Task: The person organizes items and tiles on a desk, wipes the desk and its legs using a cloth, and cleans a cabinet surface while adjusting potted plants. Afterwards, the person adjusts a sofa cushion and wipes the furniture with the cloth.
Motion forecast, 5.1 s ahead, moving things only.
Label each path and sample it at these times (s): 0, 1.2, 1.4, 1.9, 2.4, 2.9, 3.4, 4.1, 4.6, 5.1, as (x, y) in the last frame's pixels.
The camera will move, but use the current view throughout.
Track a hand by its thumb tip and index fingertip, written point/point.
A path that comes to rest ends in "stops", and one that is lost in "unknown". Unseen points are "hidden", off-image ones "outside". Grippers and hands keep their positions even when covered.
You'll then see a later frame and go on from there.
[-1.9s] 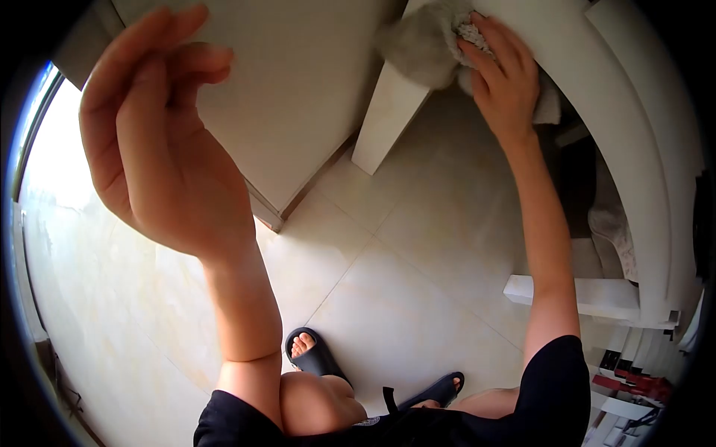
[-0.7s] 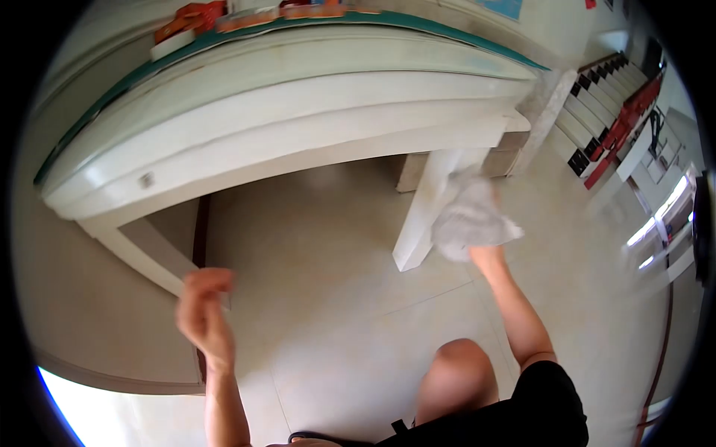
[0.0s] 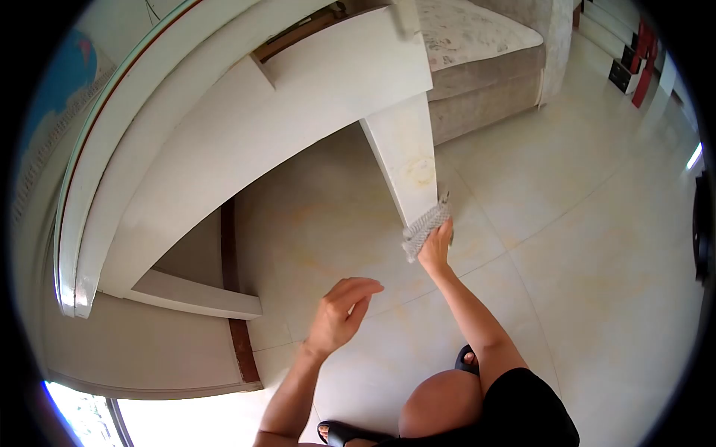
grey-beige cleaning cloth: (425, 229) (347, 100) (356, 100) (421, 57) (379, 29) (369, 74) (404, 104) (427, 245) (390, 140) (429, 247)
left hand: (366, 297)/(377, 288) (365, 296)/(375, 288) (372, 291)/(383, 283) (370, 287)/(380, 279) (371, 288)/(381, 279) (362, 294)/(372, 287) (370, 292)/(381, 284) (378, 299)/(386, 294) (381, 293)/(390, 286) (394, 302)/(403, 297)
right hand: (413, 233)/(437, 212) (318, 112)/(305, 97) (333, 113)/(327, 95) (436, 63)/(419, 19) (363, 61)/(382, 14) (381, 28)/(349, 41) (356, 90)/(377, 46) (431, 226)/(414, 224) (395, 122)/(416, 90) (426, 239)/(431, 230)

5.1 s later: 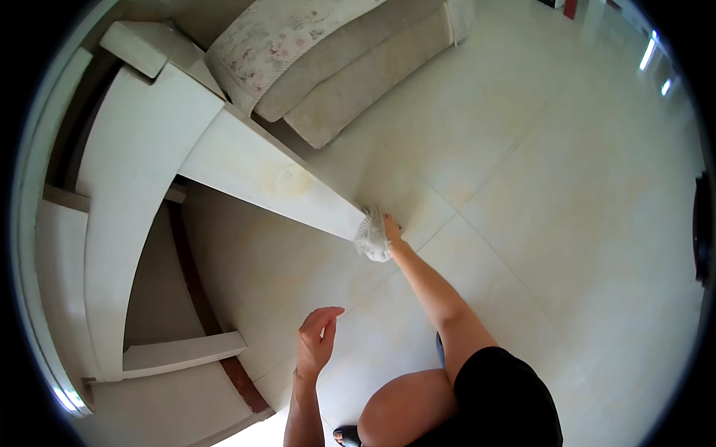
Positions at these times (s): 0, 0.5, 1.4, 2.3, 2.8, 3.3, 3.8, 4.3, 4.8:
grey-beige cleaning cloth: (374, 235) (254, 193) (232, 222) (327, 253) (285, 170) (340, 192) (371, 215) (371, 209) (405, 189)
left hand: (331, 319)/(339, 311) (317, 320)/(323, 312) (297, 327)/(302, 319) (273, 327)/(276, 319) (289, 281)/(261, 250) (335, 219)/(291, 201) (358, 239)/(343, 231) (349, 237)/(334, 220) (366, 230)/(357, 195)
right hand: (366, 228)/(370, 216) (241, 197)/(235, 175) (250, 227)/(247, 213) (331, 249)/(325, 247) (277, 141)/(273, 111) (328, 199)/(317, 165) (358, 219)/(357, 198) (355, 206)/(357, 186) (377, 207)/(388, 165)

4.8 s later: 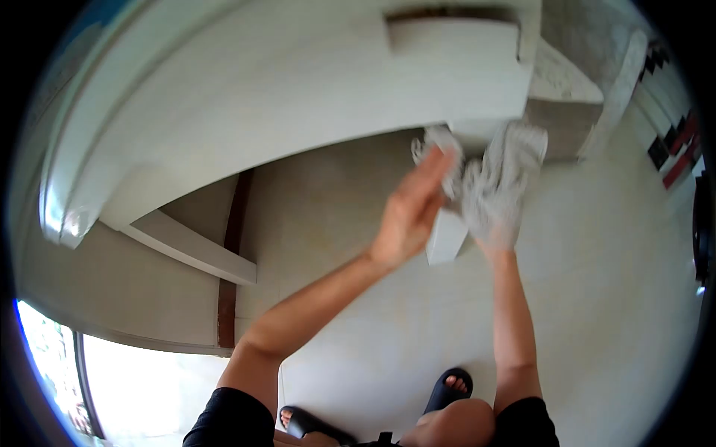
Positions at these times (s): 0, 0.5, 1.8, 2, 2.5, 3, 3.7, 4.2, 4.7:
grey-beige cleaning cloth: (492, 179) (283, 283) hidden hidden hidden hidden hidden (37, 289) (33, 292)
left hand: (437, 200)/(446, 156) (237, 295)/(247, 255) unknown
right hand: (458, 186)/(485, 151) (274, 302)/(270, 256) unknown

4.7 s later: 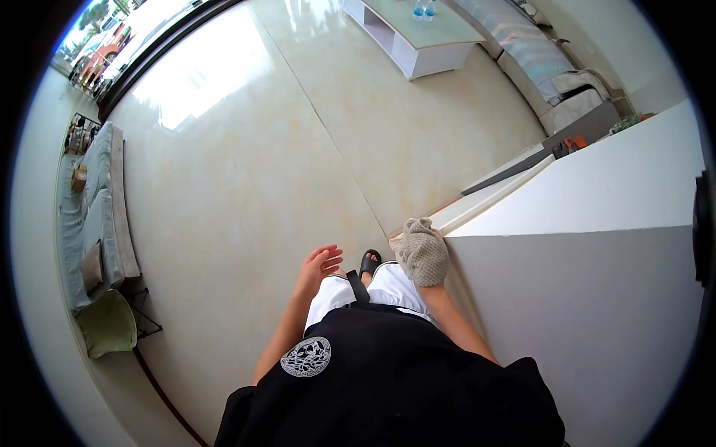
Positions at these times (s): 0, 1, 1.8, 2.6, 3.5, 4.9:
grey-beige cleaning cloth: (421, 250) (434, 219) (513, 160) (539, 112) (571, 123) (601, 110)
left hand: (325, 250)/(334, 246) (309, 77)/(315, 82) (438, 64)/(440, 71) (459, 34)/(458, 39) (548, 68)/(548, 73) (617, 121)/(617, 123)
right hand: (407, 245)/(414, 226) (443, 217)/(452, 215) (516, 154)/(525, 161) (537, 109)/(544, 113) (575, 131)/(582, 129) (597, 105)/(605, 115)

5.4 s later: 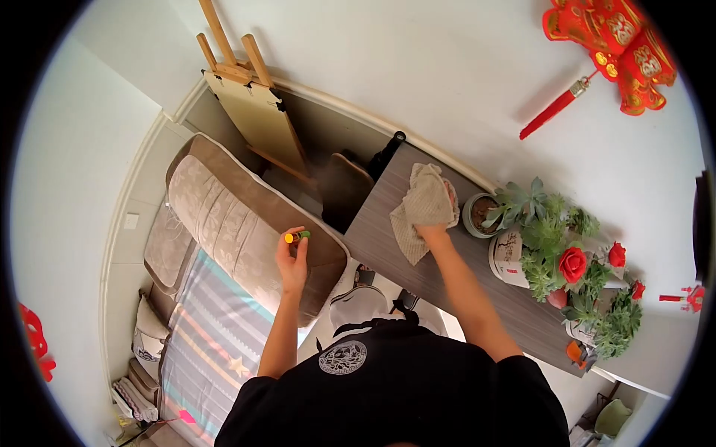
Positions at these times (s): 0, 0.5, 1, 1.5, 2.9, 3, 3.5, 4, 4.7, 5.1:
grey-beige cleaning cloth: (425, 207) (409, 179) (372, 244) (490, 317) (472, 304) (463, 296) (453, 218) (474, 231) (523, 315) (520, 302)
small yellow- and green-capped bottles: (296, 237) (295, 232) (336, 217) (433, 166) (436, 158) stops
small succulent in green pot: (492, 211) (492, 211) (492, 211) (492, 211) (483, 214) (468, 213) (419, 206) (446, 210) (509, 207) (540, 216)
left hand: (305, 238)/(303, 229) (309, 241)/(308, 232) (345, 223)/(344, 213) (432, 173)/(430, 162) (449, 211)/(446, 206) (432, 211)/(432, 205) (378, 212)/(380, 206) (405, 208)/(408, 204) (464, 199)/(459, 198) (468, 223)/(457, 214)
right hand: (409, 201)/(427, 180) (395, 162)/(403, 150) (358, 251)/(359, 227) (474, 314)/(496, 302) (454, 301)/(478, 288) (445, 295)/(464, 278) (439, 213)/(452, 194) (462, 215)/(477, 206) (523, 299)/(534, 294) (515, 283)/(535, 273)

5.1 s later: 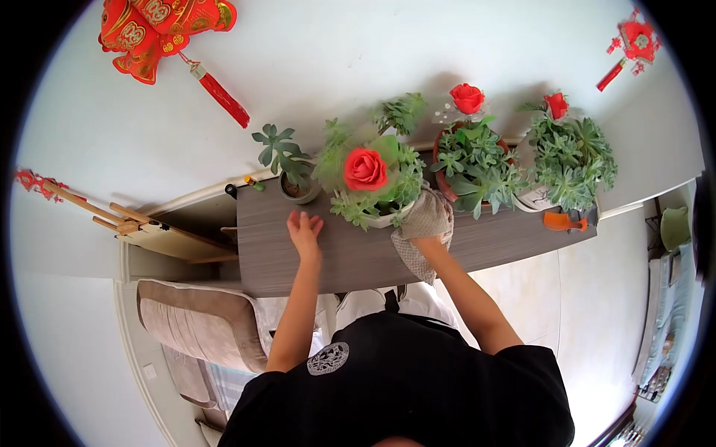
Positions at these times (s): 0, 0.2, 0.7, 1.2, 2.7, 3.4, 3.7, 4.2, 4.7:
grey-beige cleaning cloth: (425, 229) (422, 228) (424, 221) (427, 211) (510, 232) (523, 238) (488, 232) (454, 181) (500, 221)
terracotta-red pot with succulents and rose: (472, 163) (472, 163) (472, 163) (472, 163) (473, 166) (467, 215) (452, 262) (447, 268) (463, 230)
left hand: (303, 208)/(300, 206) (337, 217)/(337, 210) (343, 217)/(344, 210) (354, 226)/(351, 214) (438, 189)/(442, 188) (435, 261)/(438, 258) (418, 308)/(424, 314) (410, 311)/(416, 319) (428, 269)/(431, 262)
right hand: (404, 216)/(415, 192) (404, 216)/(413, 193) (406, 210)/(416, 189) (409, 193)/(416, 171) (495, 231)/(499, 208) (507, 240)/(513, 217) (472, 244)/(469, 223) (441, 176)/(441, 155) (484, 230)/(484, 203)

